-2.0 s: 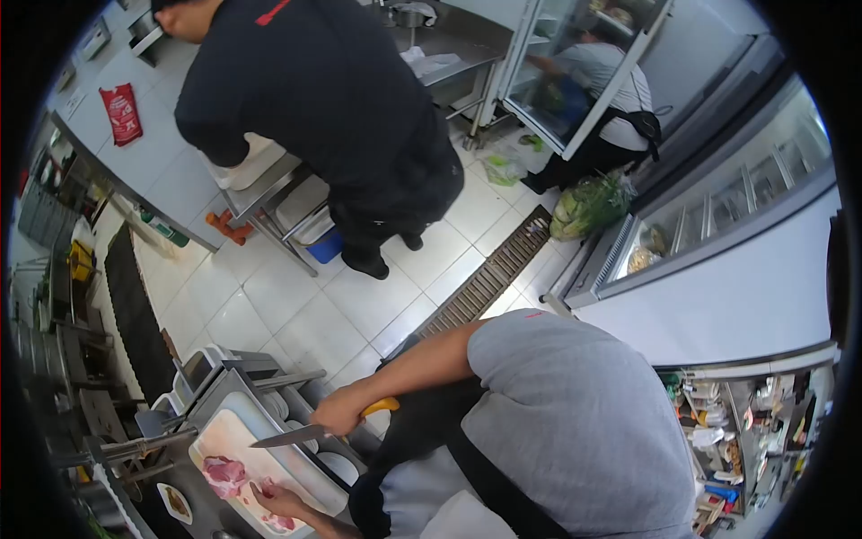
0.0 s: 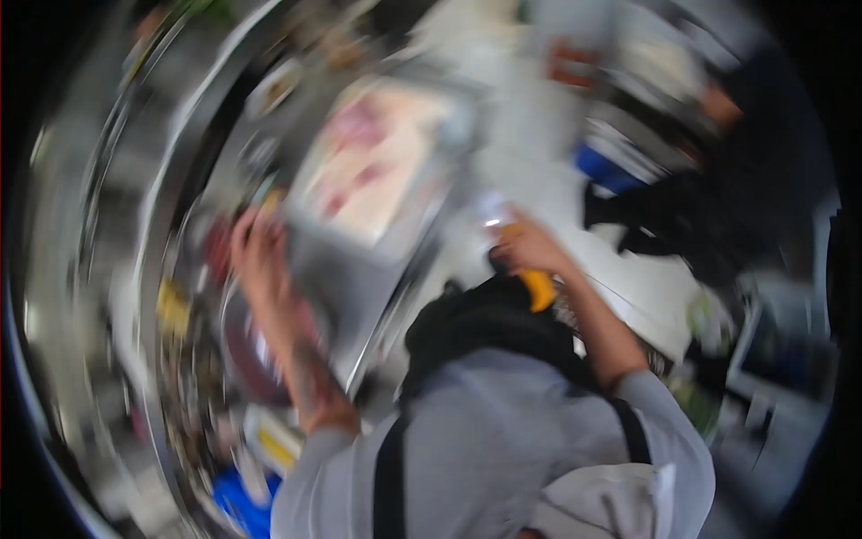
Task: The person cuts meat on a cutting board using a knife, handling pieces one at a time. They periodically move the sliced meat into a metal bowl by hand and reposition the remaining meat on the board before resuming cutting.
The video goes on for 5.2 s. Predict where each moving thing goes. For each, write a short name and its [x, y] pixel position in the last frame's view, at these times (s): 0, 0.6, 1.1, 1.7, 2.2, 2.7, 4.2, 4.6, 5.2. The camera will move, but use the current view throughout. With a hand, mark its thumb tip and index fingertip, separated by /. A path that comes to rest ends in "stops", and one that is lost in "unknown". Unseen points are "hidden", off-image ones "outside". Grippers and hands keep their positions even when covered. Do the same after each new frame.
large knife with yellow handle: [504, 232] [467, 185] [467, 211] [430, 180] [444, 173] [397, 159] [441, 186] [405, 174] [407, 183]
small strip of raw meat: [369, 174] [369, 174] [378, 183] [382, 185] [382, 188] [369, 182] [378, 182] [377, 185] [375, 189]
left hand: [255, 222]/[255, 211] [299, 257]/[296, 250] [373, 174]/[367, 166] [378, 188]/[372, 182] [378, 185]/[371, 179] [327, 171]/[337, 165] [381, 176]/[376, 173] stops
right hand: [497, 233]/[487, 226] [466, 198]/[465, 196] [466, 220]/[476, 220] [446, 182]/[445, 173] [453, 174]/[450, 164] [399, 163]/[398, 166] [459, 189]/[456, 179] [418, 176]/[416, 168] [424, 187]/[422, 179]

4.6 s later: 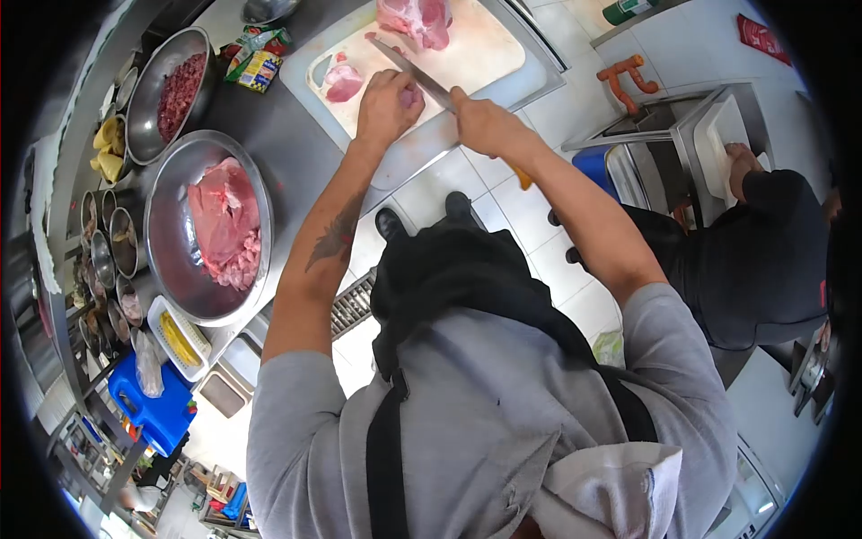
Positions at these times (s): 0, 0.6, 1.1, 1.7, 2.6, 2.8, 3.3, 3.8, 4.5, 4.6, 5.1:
large knife with yellow handle: [450, 104] [445, 114] [440, 127] [434, 130] [546, 134] [515, 138] [429, 219] [511, 153] [502, 146] [492, 134] [478, 151]
small strip of raw meat: [408, 97] [404, 100] [398, 103] [393, 111] [424, 90] [419, 95] [186, 253] hidden hidden hidden hidden
rounded fatty piece of raw meat: [342, 81] [342, 81] [342, 81] [342, 81] [342, 81] [342, 81] [342, 81] [347, 78] [399, 98] stops
left hand: [418, 89]/[410, 83] [412, 95]/[407, 86] [404, 97]/[398, 89] [396, 107]/[393, 102] [437, 77]/[434, 76] [419, 84]/[404, 71] [182, 230]/[171, 222] [346, 83]/[341, 73] [405, 105]/[388, 77] [412, 106]/[394, 78] [398, 103]/[387, 90]
right hand: [465, 115]/[465, 104] [464, 130]/[464, 119] [456, 134]/[455, 119] [451, 141]/[445, 121] [548, 143]/[542, 126] [517, 144]/[512, 134] [469, 219]/[454, 190] [518, 169]/[515, 160] [508, 160]/[513, 149] [503, 147]/[506, 134] [493, 164]/[496, 154]

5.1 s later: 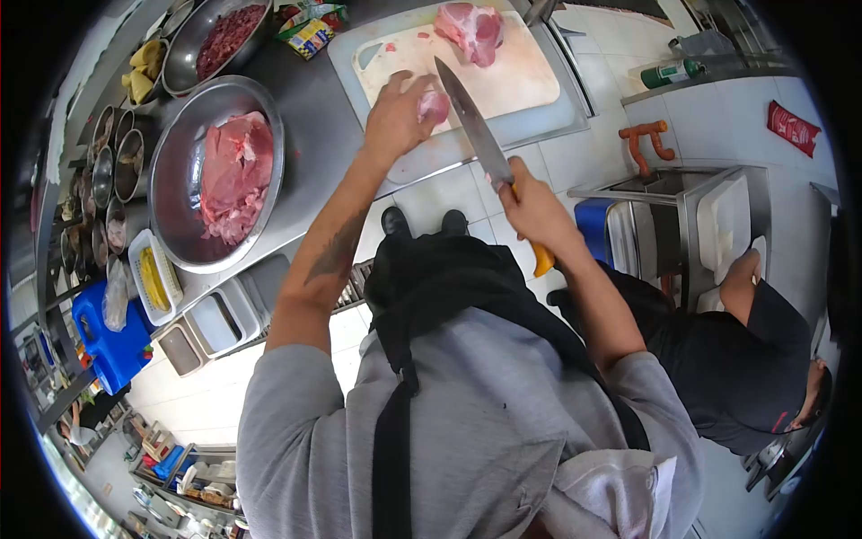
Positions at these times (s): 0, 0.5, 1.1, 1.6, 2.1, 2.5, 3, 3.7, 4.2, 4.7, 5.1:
large knife with yellow handle: [494, 164] [504, 164] [430, 109] [477, 129] [473, 145] [478, 156] [462, 116] [502, 161] [491, 141] [441, 108] [481, 131]
rounded fatty piece of raw meat: [432, 105] [427, 106] [416, 108] [403, 117] [417, 111] [410, 118] [391, 102] [417, 69] [428, 102] [421, 109] [431, 114]
left hand: [431, 103]/[425, 88] [418, 104]/[412, 96] [419, 113]/[418, 103] [399, 115]/[397, 98] [408, 118]/[410, 103] [406, 114]/[409, 102] [400, 106]/[391, 93] [429, 78]/[426, 64] [435, 102]/[428, 86] [426, 106]/[425, 96] [424, 109]/[415, 91]
right hand: [506, 179]/[510, 172] [509, 189]/[516, 179] [439, 124]/[441, 110] [487, 144]/[494, 136] [490, 162]/[493, 151] [487, 166]/[489, 150] [460, 120]/[465, 124] [505, 168]/[504, 167] [512, 162]/[509, 147] [465, 128]/[457, 109] [490, 140]/[495, 131]

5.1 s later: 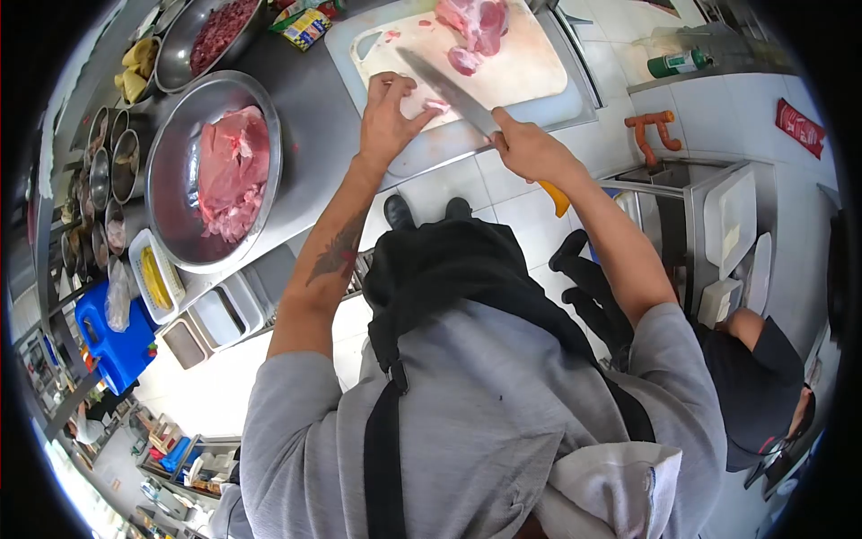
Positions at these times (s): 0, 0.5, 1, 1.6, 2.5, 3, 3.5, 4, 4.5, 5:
large knife with yellow handle: [485, 124] [483, 142] [486, 141] [474, 115] [544, 112] [576, 164] [567, 171] [521, 137] [523, 152] [492, 104]
rounded fatty piece of raw meat: [432, 105] [411, 99] [406, 102] [390, 90] [461, 77] hidden hidden hidden hidden hidden
small slice of raw meat: [463, 61] [463, 61] [463, 61] [463, 61] [463, 61] [463, 61] [458, 43] [441, 92] [430, 97] [397, 72]
left hand: [425, 101]/[415, 82] [415, 94]/[411, 86] [410, 96]/[408, 88] [400, 81]/[395, 76] [450, 96]/[457, 83] [197, 125]/[185, 118] [458, 55]/[471, 40] [429, 93]/[435, 83] [425, 97]/[425, 90] [404, 58]/[404, 57]
right hand: [494, 133]/[499, 124] [493, 151]/[502, 139] [506, 155]/[508, 139] [473, 116]/[474, 112] [547, 115]/[536, 108] [569, 185]/[567, 170] [567, 188]/[565, 179] [528, 153]/[539, 150] [530, 164]/[538, 155] [496, 111]/[500, 120]

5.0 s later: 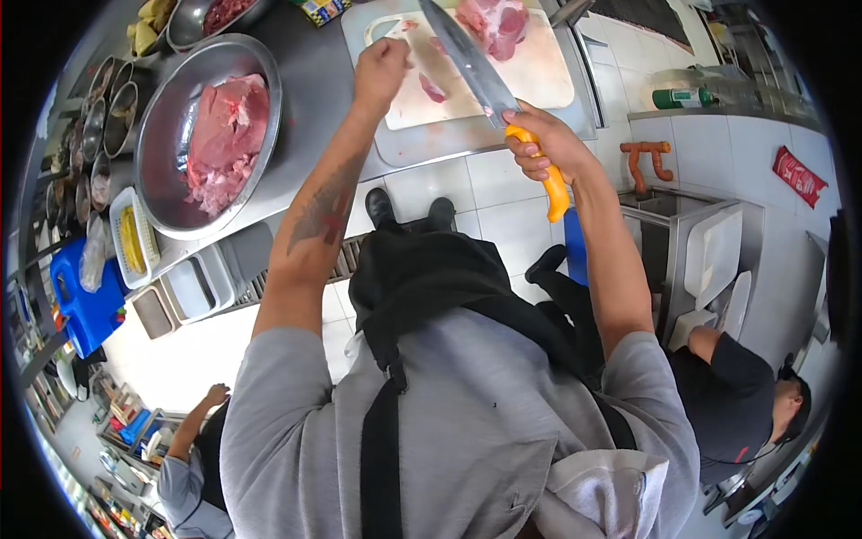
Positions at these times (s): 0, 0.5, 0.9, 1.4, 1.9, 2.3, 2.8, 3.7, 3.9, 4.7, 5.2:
large knife with yellow handle: [500, 106] [557, 139] [551, 164] [516, 167] [512, 155] [496, 154] [500, 156] [454, 108] [482, 156] [448, 118] [485, 151]
small slice of raw meat: [408, 62] [436, 43] [442, 85] [425, 89] [417, 56] [410, 38] [434, 87] [422, 90] [420, 83] [413, 86] [411, 88]
left hand: [419, 48]/[419, 47] [455, 44]/[456, 37] [447, 94]/[467, 72] [452, 85]/[427, 80] [421, 38]/[417, 40] [410, 15]/[417, 20] [440, 98]/[439, 76] [425, 84]/[426, 76] [423, 78]/[421, 67] [414, 84]/[413, 77] [407, 82]/[406, 75]
right hand: [503, 114]/[505, 123] [557, 144]/[553, 152] [551, 171]/[541, 171] [519, 178]/[517, 183] [512, 166]/[510, 168] [493, 165]/[494, 170] [498, 169]/[503, 180] [469, 130]/[472, 118] [491, 167]/[495, 156] [461, 134]/[466, 129] [493, 164]/[502, 156]

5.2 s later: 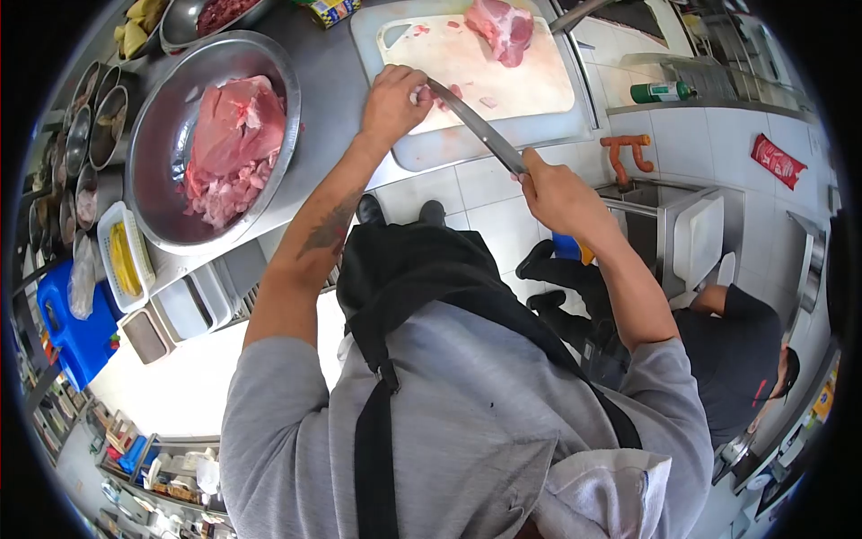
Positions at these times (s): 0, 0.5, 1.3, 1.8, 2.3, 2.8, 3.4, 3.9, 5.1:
large knife with yellow handle: [509, 156] [483, 114] [493, 164] [530, 106] [601, 141] [553, 140] [578, 119] [611, 156] [566, 119]
large chunk of raw meat: [500, 28] [500, 28] [500, 28] [500, 28] [500, 28] [500, 28] [500, 28] [505, 39] [493, 51]
small slice of raw meat: [422, 93] [405, 51] [470, 98] hidden hidden hidden hidden hidden hidden
left hand: [426, 88]/[425, 80] [409, 37]/[408, 44] [480, 92]/[478, 76] [199, 151]/[196, 144] [498, 135]/[501, 126] [420, 69]/[424, 64] [237, 116]/[218, 96] [502, 44]/[534, 21] [494, 72]/[488, 45]
right hand: [518, 169]/[525, 161] [488, 123]/[478, 122] [497, 176]/[487, 167] [530, 126]/[521, 115] [594, 155]/[588, 156] [556, 160]/[541, 150] [576, 132]/[567, 129] [605, 170]/[604, 166] [582, 142]/[586, 137]

